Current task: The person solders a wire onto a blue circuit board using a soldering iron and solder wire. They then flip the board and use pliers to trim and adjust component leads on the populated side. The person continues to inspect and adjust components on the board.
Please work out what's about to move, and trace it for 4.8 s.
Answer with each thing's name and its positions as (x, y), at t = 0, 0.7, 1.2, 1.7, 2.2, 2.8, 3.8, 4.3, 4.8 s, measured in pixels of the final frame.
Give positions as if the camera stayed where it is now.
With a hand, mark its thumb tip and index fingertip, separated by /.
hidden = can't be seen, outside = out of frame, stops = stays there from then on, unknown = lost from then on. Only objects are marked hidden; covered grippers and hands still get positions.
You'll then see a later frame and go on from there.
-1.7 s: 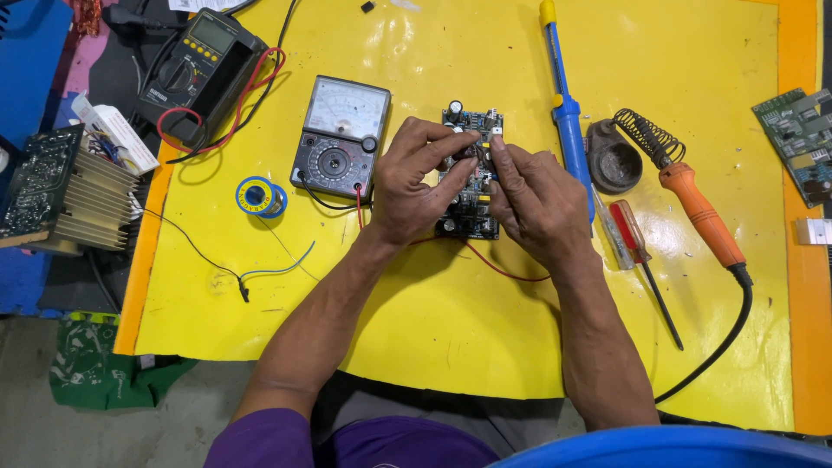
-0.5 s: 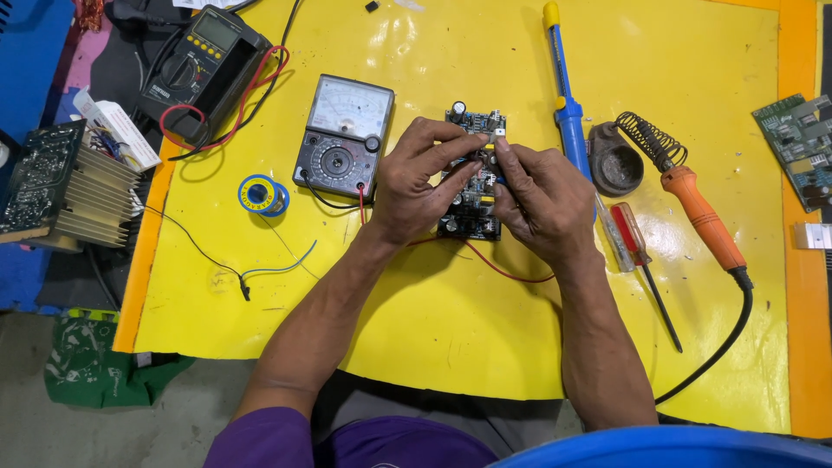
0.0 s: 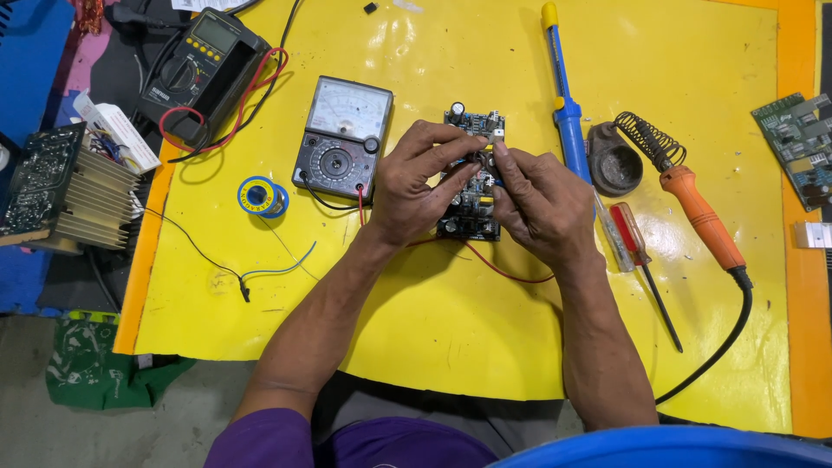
blue circuit board with components: (472, 177) (472, 178) (472, 177) (473, 178) (472, 178) (472, 178) (465, 175) (470, 159) (464, 131)
blue-handled cutting pliers: hidden (496, 176) (497, 177) (510, 186) (511, 186) (508, 205) (450, 261) stops
small dark cylindrical capacitor: hidden hidden hidden (467, 150) (457, 147) (449, 127) (515, 155) (512, 141) (535, 135)
left hand: (478, 158)/(483, 139) (475, 160)/(484, 139) (478, 163)/(488, 143) (471, 151)/(476, 130) (466, 149)/(466, 130) (456, 139)/(456, 110) (433, 136)/(424, 120) (455, 170)/(439, 133) (459, 136)/(449, 115)
right hand: (496, 183)/(491, 144) (497, 187)/(491, 149) (499, 192)/(491, 155) (501, 177)/(502, 138) (500, 177)/(498, 139) (488, 201)/(481, 167) (519, 157)/(520, 162) (518, 148)/(512, 145) (537, 144)/(543, 128)

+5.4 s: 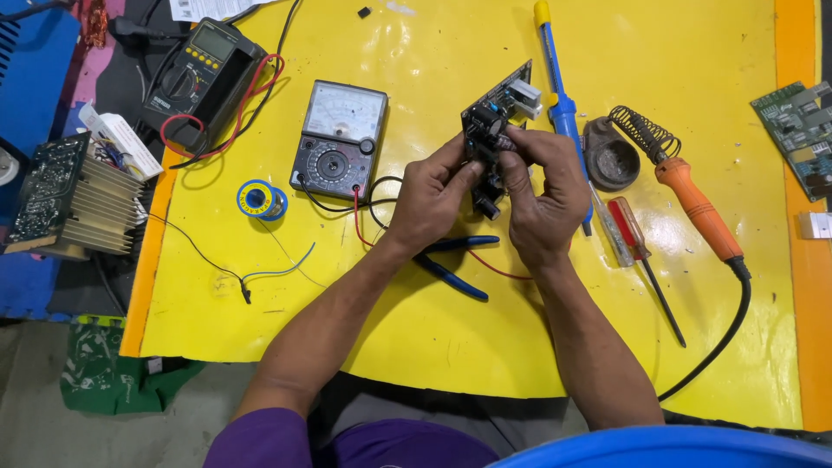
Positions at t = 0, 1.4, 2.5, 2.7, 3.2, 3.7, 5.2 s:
blue circuit board with components: (497, 137) (522, 146) (465, 146) (466, 145) (464, 147) (465, 149) (469, 153)
small dark cylindrical capacitor: (504, 142) (525, 143) (466, 103) (467, 103) (462, 100) (465, 105) (470, 107)
left hand: (479, 167)/(485, 128) (496, 178)/(507, 137) (443, 148)/(435, 103) (444, 148)/(436, 105) (447, 151)/(437, 105) (450, 152)/(438, 106) (460, 159)/(450, 111)
right hand: (510, 148)/(516, 123) (532, 154)/(542, 140) (469, 104)/(476, 94) (468, 107)/(476, 94) (467, 102)/(477, 90) (470, 107)/(481, 93) (470, 114)/(485, 103)

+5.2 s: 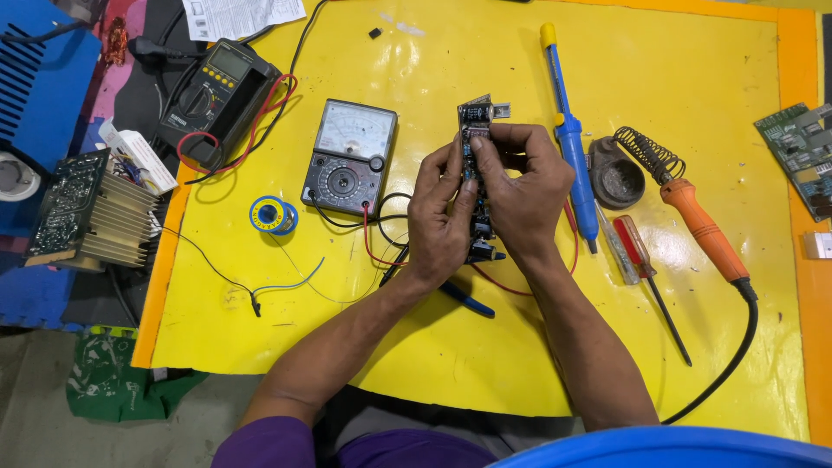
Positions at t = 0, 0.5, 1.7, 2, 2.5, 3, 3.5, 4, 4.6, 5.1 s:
blue circuit board with components: (477, 177) (475, 177) (469, 172) (470, 172) (487, 176) (498, 180) (494, 219) stops
small dark cylindrical capacitor: (478, 133) (476, 133) (469, 134) (470, 133) (487, 130) (508, 133) hidden hidden hidden hidden
thin solder wire strand: (315, 289) (315, 289) (315, 289) (315, 289) (315, 289) (315, 289) (315, 289) (315, 289) (289, 262) (445, 165)
left hand: (468, 182)/(458, 136) (467, 183)/(457, 138) (463, 180)/(451, 134) (465, 182)/(453, 136) (489, 195)/(473, 136) (447, 159)/(431, 104) (460, 180)/(472, 158) (432, 226)/(443, 217) (415, 251)/(421, 249) (429, 173)/(433, 169)
right hand: (478, 139)/(493, 129) (483, 139)/(488, 130) (475, 148)/(478, 128) (479, 148)/(483, 133) (484, 143)/(500, 127) (512, 160)/(520, 129) (482, 189)/(475, 174) (465, 190)/(467, 192) (473, 195)/(468, 195) (472, 195)/(467, 196)

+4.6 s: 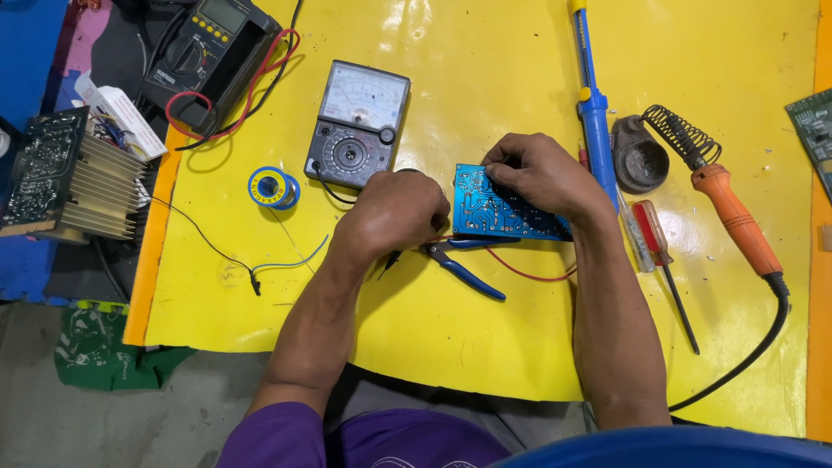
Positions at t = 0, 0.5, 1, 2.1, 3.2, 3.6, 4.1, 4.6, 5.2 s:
blue circuit board with components: (511, 204) (510, 206) (518, 206) (525, 206) (519, 210) (529, 180) (510, 188) (491, 192) (461, 148)
thin solder wire strand: (294, 241) (469, 142) (479, 147) (491, 156) (479, 147) (475, 127) (331, 227) stops
left hand: (427, 232)/(433, 230) (448, 149)/(452, 144) (458, 157)/(465, 158) (469, 159)/(471, 162) (463, 153)/(466, 160) (458, 139)/(462, 145) (518, 163)/(468, 108) (498, 116)/(478, 139) (413, 98)/(409, 95)
right hand: (492, 174)/(485, 173) (490, 174)/(484, 174) (492, 165)/(484, 158) (465, 239)/(494, 165) (472, 187)/(479, 180) (522, 131)/(529, 126) (526, 134)/(514, 135) (544, 214)/(506, 198) (550, 221)/(579, 218)

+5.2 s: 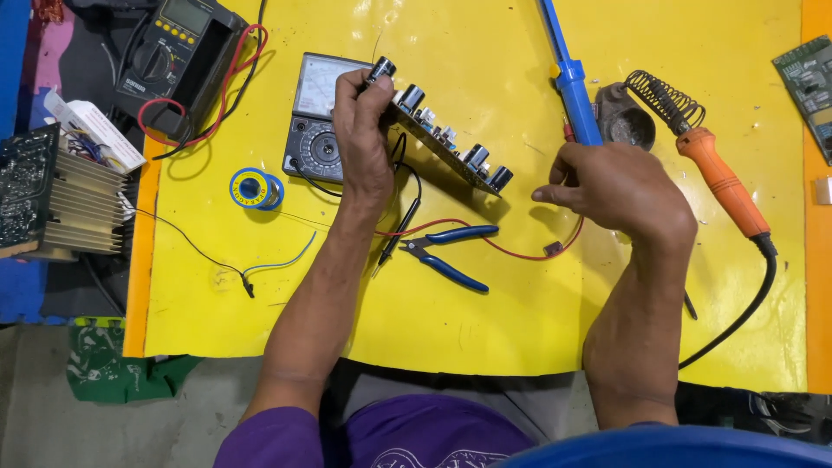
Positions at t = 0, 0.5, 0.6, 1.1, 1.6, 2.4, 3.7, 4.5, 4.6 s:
blue circuit board with components: (439, 133) (434, 138) (433, 143) (436, 141) (478, 118) (480, 134) (477, 142) (472, 129) (468, 118)
small dark cylindrical capacitor: (554, 248) (520, 191) (512, 177) (458, 86) (498, 85) (493, 92) (463, 131) (481, 120) (483, 111)
left hand: (384, 85)/(382, 83) (377, 96)/(386, 60) (376, 99)/(388, 57) (395, 87)/(408, 48) (449, 114)/(432, 69) (462, 163)/(449, 91) (447, 177)/(449, 82) (442, 156)/(431, 68) (436, 147)/(424, 69)
right hand: (537, 199)/(566, 194) (542, 256)/(562, 261) (534, 229)/(552, 222) (458, 87)/(448, 61) (500, 86)/(508, 76) (494, 94)/(497, 79) (471, 136)/(466, 118) (483, 118)/(483, 105) (487, 116)/(487, 98)

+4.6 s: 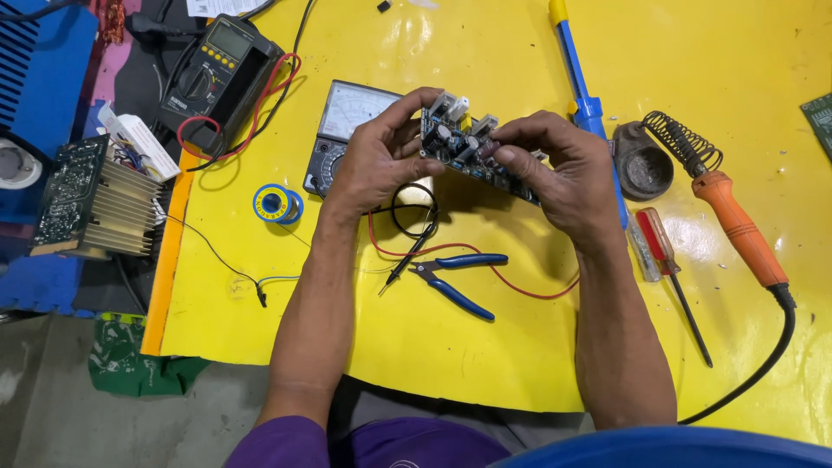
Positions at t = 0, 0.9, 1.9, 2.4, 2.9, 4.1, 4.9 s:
small dark cylindrical capacitor: (490, 148) (474, 152) (472, 155) (459, 164) (465, 161) hidden hidden
left hand: (447, 177)/(439, 103) (465, 184)/(453, 103) (463, 186)/(453, 102) (457, 188)/(449, 110) (458, 191)/(450, 111) (449, 182)/(443, 112) (450, 181)/(442, 109)
right hand: (495, 151)/(496, 135) (485, 153)/(481, 137) (483, 157)/(478, 140) (473, 161)/(468, 148) (467, 161)/(466, 153) (458, 152)/(463, 141) (453, 148)/(462, 151)

